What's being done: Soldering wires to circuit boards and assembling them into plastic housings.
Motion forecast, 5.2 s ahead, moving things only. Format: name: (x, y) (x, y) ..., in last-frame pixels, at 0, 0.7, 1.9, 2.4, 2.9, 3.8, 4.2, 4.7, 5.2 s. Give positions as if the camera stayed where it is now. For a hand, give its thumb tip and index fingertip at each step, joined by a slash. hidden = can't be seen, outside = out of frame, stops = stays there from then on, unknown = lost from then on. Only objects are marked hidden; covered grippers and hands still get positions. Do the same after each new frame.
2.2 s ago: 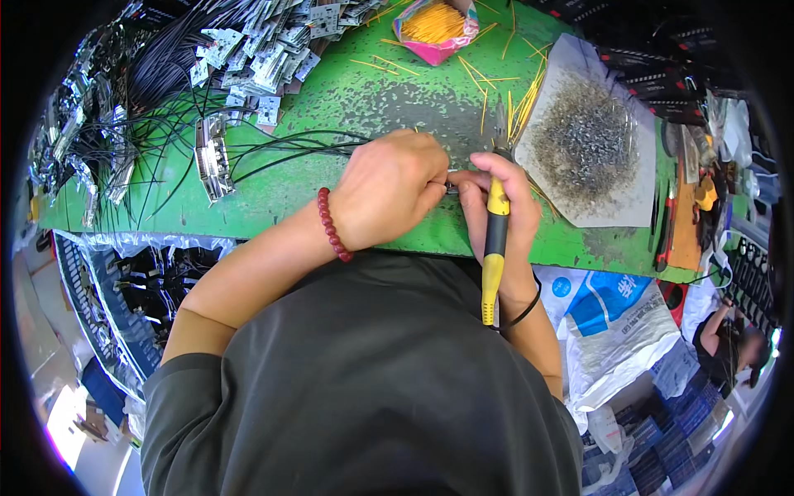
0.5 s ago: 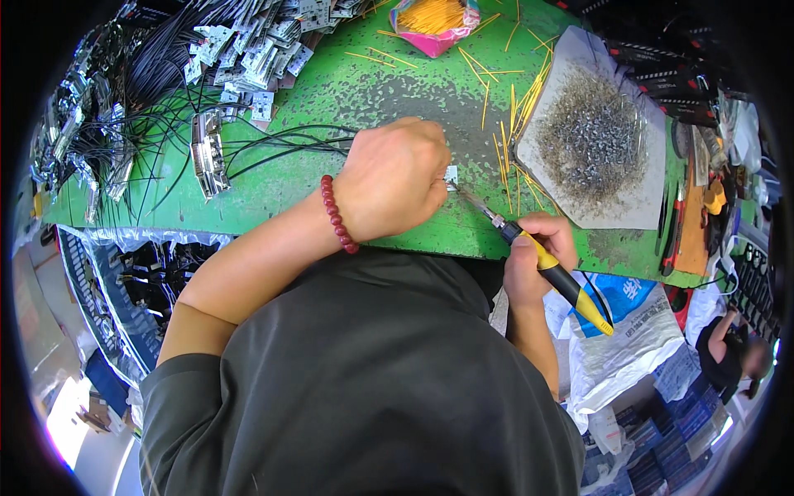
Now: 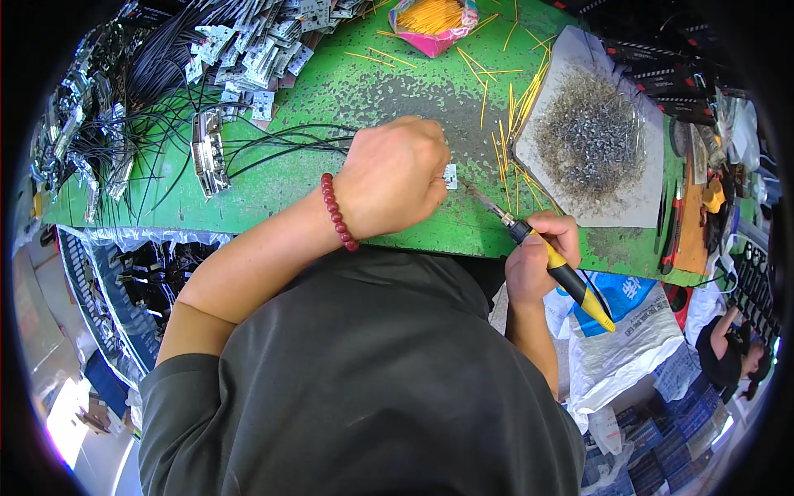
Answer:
yellow and black soldering iron: (543, 254) (545, 253) (548, 250) (536, 247) (532, 229) (700, 376) (650, 198) (579, 255) (606, 212)
black plastic housing: hidden hidden hidden hidden hidden (576, 112) (487, 226) (460, 218) (450, 189)
right hand: (528, 237)/(531, 225) (527, 237)/(531, 224) (533, 235)/(536, 220) (513, 212)/(527, 184) (511, 186)/(516, 170) (704, 316)/(741, 326) (616, 179)/(633, 159) (558, 224)/(563, 226) (573, 188)/(573, 167)

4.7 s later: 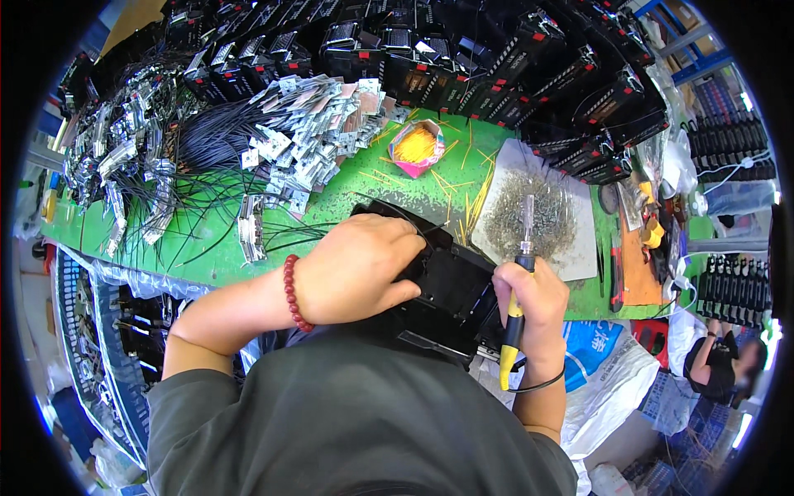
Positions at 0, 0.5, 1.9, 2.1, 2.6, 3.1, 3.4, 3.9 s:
yellow and black soldering iron: (519, 295) (526, 261) (480, 289) stops
black plastic housing: (437, 283) (430, 262) (416, 182) stops
left hand: (400, 288)/(417, 247) (400, 286)/(414, 274) (420, 256)/(420, 253) stops
right hand: (503, 281)/(502, 277) (505, 252)/(499, 238) (450, 262)/(465, 249) (448, 264)/(462, 251) (449, 265)/(464, 247) (450, 265)/(466, 247) (449, 266)/(461, 248) (446, 267)/(458, 255)

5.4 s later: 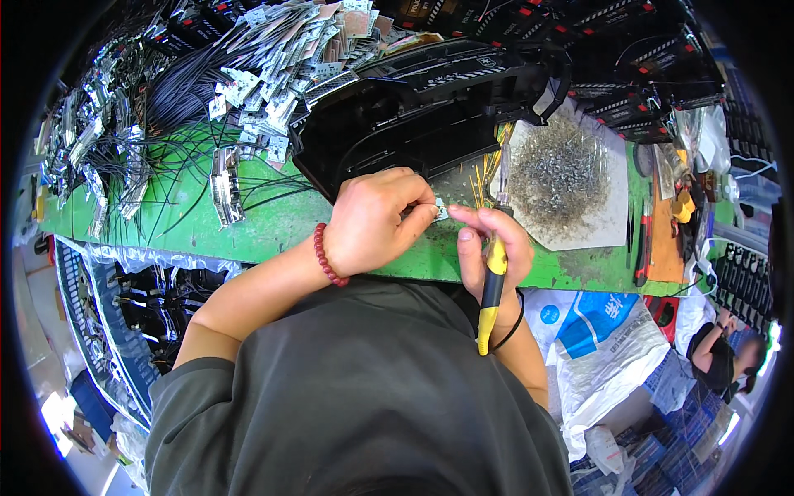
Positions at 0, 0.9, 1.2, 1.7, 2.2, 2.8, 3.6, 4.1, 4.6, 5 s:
yellow and black soldering iron: (496, 258) (492, 234) (461, 230) (468, 233) (559, 265) (621, 235) (565, 268) (525, 267) stops
right hand: (462, 227)/(474, 211) (452, 208)/(475, 182) (442, 226)/(436, 199) (445, 223)/(456, 193) (543, 238)/(557, 208) (607, 206)/(612, 202) (552, 250)/(556, 241) (498, 250)/(509, 242) stops

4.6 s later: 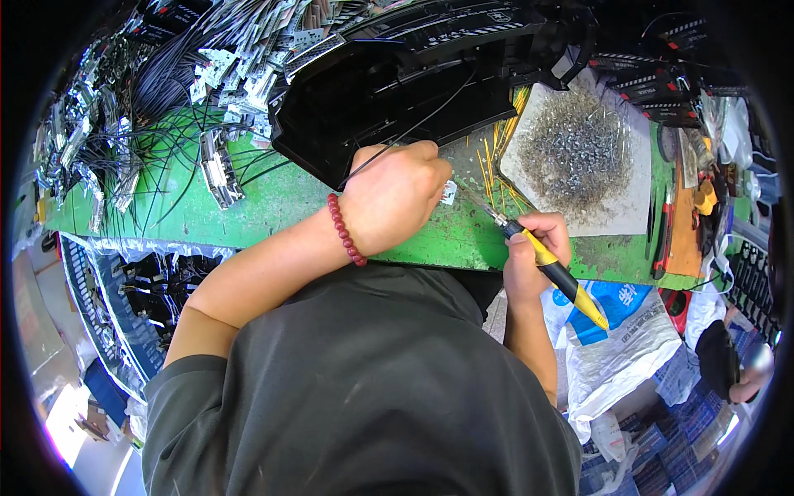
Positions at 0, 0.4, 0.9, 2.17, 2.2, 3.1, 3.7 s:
yellow and black soldering iron: (540, 254) (539, 256) (535, 257) (490, 239) (489, 239) (537, 269) (523, 266)
right hand: (508, 231)/(520, 223) (512, 234)/(523, 226) (505, 233)/(515, 226) (464, 209)/(469, 199) (463, 210)/(468, 199) (523, 255)/(515, 214) (495, 241)/(507, 232)

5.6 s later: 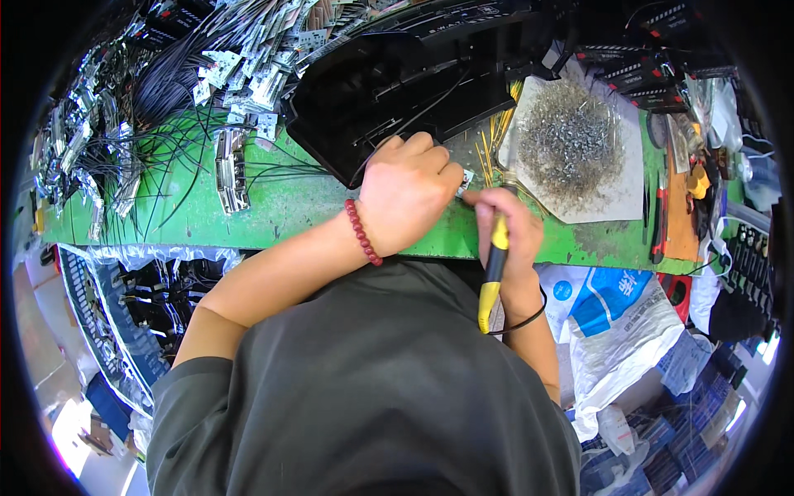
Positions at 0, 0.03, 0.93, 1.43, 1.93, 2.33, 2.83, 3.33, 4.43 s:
yellow and black soldering iron: (499, 236) (493, 236) (528, 241) (525, 243) (536, 240) (539, 246) (527, 245) (634, 211) (548, 260)
left hand: (445, 190)/(438, 185) (443, 192)/(438, 187) (443, 207)/(448, 198) (456, 212)/(457, 207) (468, 214)/(458, 217) (470, 225)/(465, 225) (461, 216)/(456, 212) (440, 190)/(441, 185) (447, 191)/(446, 185)
right hand: (481, 198)/(488, 189) (475, 202)/(482, 192) (487, 211)/(504, 198) (472, 220)/(517, 195) (482, 225)/(524, 190) (481, 236)/(519, 207) (478, 221)/(510, 207) (624, 179)/(623, 164) (530, 245)/(536, 233)

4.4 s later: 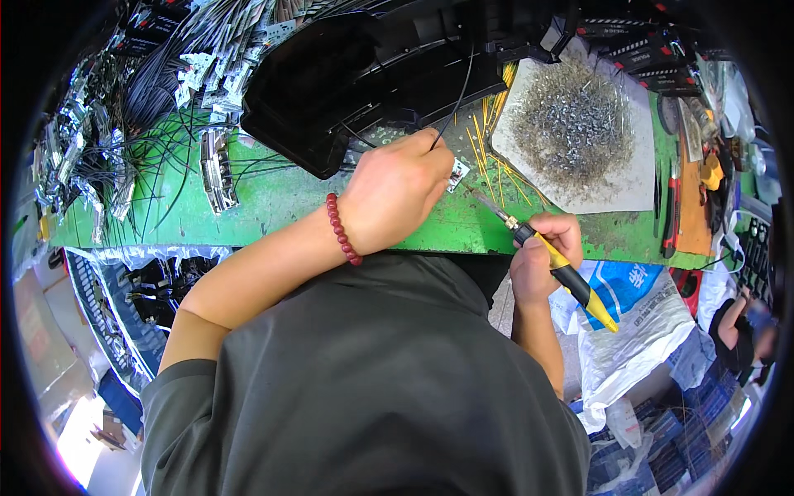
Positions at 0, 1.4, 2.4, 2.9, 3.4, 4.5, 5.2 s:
yellow and black soldering iron: (550, 254) (545, 256) (540, 256) (537, 242) (474, 203) (627, 288) (595, 326)
small white circuit board: (457, 174) (457, 174) (457, 173) (453, 175) hidden (607, 237) hidden
black plastic housing: (395, 71) (395, 71) (395, 71) (395, 71) (395, 71) (458, 119) (488, 117)
left hand: (439, 180)/(437, 173) (442, 178)/(437, 173) (441, 177)/(437, 172) (439, 178)/(433, 173) (420, 190)/(419, 173) (513, 88)/(538, 80) (407, 82)/(397, 87)
right hand: (530, 238)/(538, 224) (525, 241)/(532, 229) (517, 239)/(527, 229) (514, 232)/(539, 197) (453, 200)/(448, 181) (612, 239)/(656, 251) (553, 287)/(590, 221)

